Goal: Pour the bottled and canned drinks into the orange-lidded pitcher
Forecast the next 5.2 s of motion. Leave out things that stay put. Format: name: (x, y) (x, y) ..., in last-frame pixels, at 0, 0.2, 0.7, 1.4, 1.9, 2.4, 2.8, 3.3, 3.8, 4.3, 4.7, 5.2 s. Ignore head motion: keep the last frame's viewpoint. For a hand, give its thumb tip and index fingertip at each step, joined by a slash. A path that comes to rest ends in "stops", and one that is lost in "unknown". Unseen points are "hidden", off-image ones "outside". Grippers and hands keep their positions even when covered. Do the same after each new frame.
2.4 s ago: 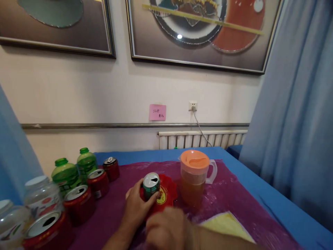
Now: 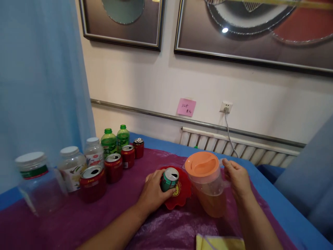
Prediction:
green drink can: (170, 179) (170, 180) (170, 181) (171, 183) (172, 184) (172, 185) (172, 184) (172, 183) (172, 184) stops
clear pitcher with orange lid: (207, 184) (207, 185) (210, 189) (210, 192) (209, 193) (208, 193) (207, 194) (207, 195) (206, 197) stops
left hand: (173, 189)/(170, 173) (173, 190)/(170, 173) (173, 192)/(171, 173) (175, 195)/(172, 176) (175, 196)/(173, 178) (176, 197)/(173, 179) (174, 196)/(172, 178) (174, 196)/(172, 177) (174, 197)/(172, 179) (174, 198)/(172, 181) (173, 197)/(172, 180) (177, 200)/(173, 183)
right hand: (222, 159)/(229, 173) (221, 159)/(229, 174) (223, 160)/(232, 175) (219, 162)/(230, 177) (217, 163)/(228, 178) (217, 164)/(229, 178) (215, 164)/(228, 179) (213, 165)/(228, 179) (213, 166)/(225, 180) stops

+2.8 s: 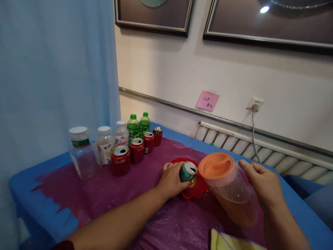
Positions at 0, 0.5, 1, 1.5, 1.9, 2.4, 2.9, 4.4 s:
right hand: (239, 161)/(253, 179) (238, 162)/(253, 179) (237, 163)/(249, 179) (235, 164)/(247, 179) (235, 163)/(250, 180) (234, 164)/(249, 181) (234, 164)/(245, 179) (234, 164)/(248, 181)

